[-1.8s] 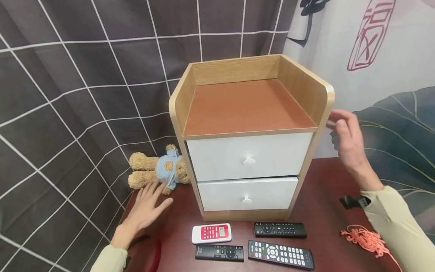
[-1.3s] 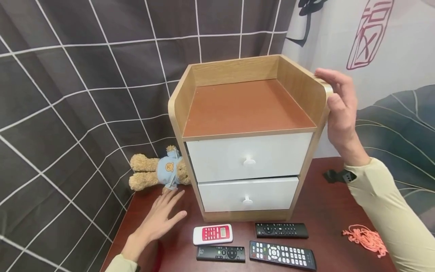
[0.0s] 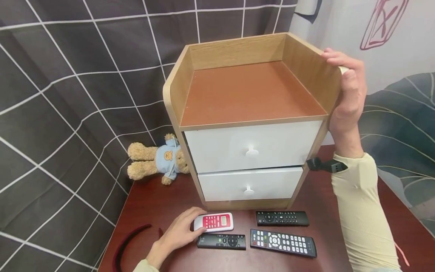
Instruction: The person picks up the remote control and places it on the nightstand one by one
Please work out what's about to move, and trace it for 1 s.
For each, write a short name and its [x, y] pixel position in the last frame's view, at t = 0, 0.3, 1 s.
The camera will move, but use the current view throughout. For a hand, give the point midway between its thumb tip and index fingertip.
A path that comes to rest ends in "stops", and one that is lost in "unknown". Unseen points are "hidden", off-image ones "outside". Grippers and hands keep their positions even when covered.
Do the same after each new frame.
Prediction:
left hand: [209, 223] [215, 224] [221, 225]

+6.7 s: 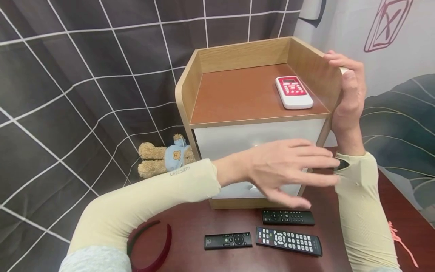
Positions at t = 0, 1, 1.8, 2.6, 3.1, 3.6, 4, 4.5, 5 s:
short black remote with green button: [228, 240] [228, 240] [228, 240] [229, 238] [229, 240] [230, 241] [232, 243] [236, 234] [242, 231]
left hand: [329, 194] [279, 244] [252, 237] [239, 238] [237, 244] [239, 245] [241, 246] [247, 236] [253, 232]

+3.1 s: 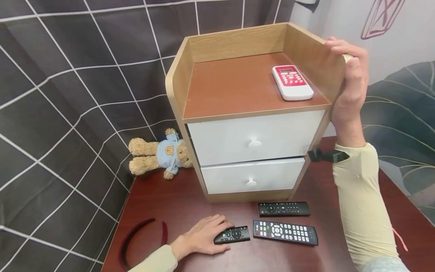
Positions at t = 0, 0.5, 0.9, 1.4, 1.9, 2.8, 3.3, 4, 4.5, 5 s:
short black remote with green button: [227, 236] [228, 236] [230, 239] [234, 231] [240, 228] [254, 225] [255, 191] [264, 112] [257, 91] [257, 95]
left hand: [235, 239] [236, 240] [239, 240] [244, 231] [251, 227] [266, 223] [267, 185] [274, 101] [265, 78] [267, 80]

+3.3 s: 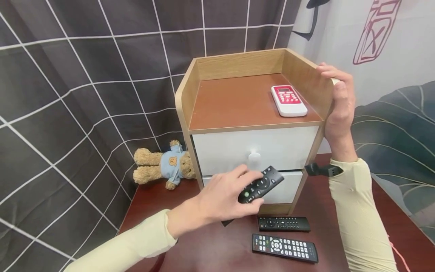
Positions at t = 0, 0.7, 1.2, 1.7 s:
short black remote with green button: [252, 193] [260, 123] [256, 106] [256, 109]
left hand: [265, 192] [270, 115] [264, 95] [266, 97]

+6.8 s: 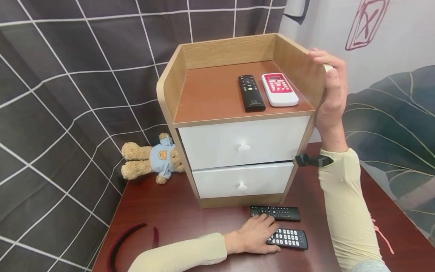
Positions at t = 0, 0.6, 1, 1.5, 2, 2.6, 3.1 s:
large black remote with white buttons: [277, 237] [269, 237] [259, 229] [251, 212] [244, 172] [236, 103] [225, 90]
left hand: [282, 241] [274, 240] [264, 232] [258, 215] [252, 175] [242, 107] [228, 84]

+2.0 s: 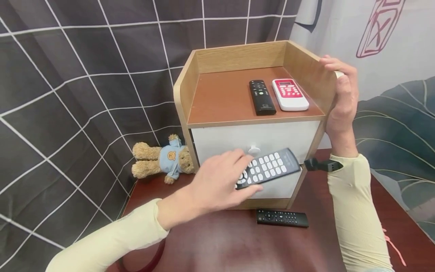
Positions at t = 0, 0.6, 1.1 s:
large black remote with white buttons: [254, 172] [248, 106] [237, 93]
left hand: [261, 176] [253, 110] [240, 88]

